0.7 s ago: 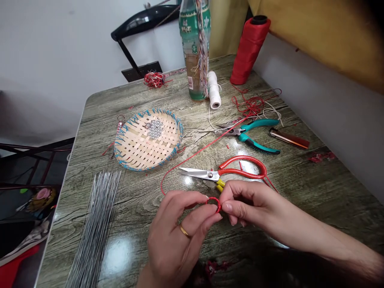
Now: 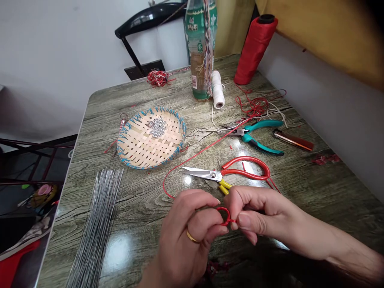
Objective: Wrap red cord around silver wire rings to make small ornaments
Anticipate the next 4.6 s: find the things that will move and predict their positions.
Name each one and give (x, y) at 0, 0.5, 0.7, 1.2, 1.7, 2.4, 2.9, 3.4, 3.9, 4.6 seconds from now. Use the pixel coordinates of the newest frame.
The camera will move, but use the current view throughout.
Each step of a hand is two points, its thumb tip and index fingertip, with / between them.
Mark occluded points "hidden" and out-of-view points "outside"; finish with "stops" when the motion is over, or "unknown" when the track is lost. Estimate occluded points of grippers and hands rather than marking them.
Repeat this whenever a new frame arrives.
red cord-wrapped wire ring: (223, 217) (217, 205) (216, 209) (220, 211) (223, 216) (222, 212) (210, 213) (217, 199) (236, 208) hidden
scissors with red and yellow handles: (224, 175) (224, 175) (224, 175) (224, 175) (224, 175) (224, 175) (224, 175) (224, 175) (230, 179) (243, 164)
left hand: (231, 224)/(226, 220) (212, 207)/(220, 208) (214, 203)/(218, 207) (221, 206)/(221, 206) (223, 213)/(220, 215) (223, 214)/(217, 212) (217, 210)/(212, 207) (215, 200)/(213, 200) (203, 171)/(199, 167) (232, 215)/(239, 214)
right hand: (232, 217)/(240, 230) (227, 201)/(235, 215) (224, 210)/(221, 199) (225, 202)/(222, 211) (225, 196)/(240, 218) (239, 206)/(236, 209) (243, 192)/(237, 178) (248, 191)/(240, 170) (266, 190)/(253, 183) (260, 179)/(260, 175)

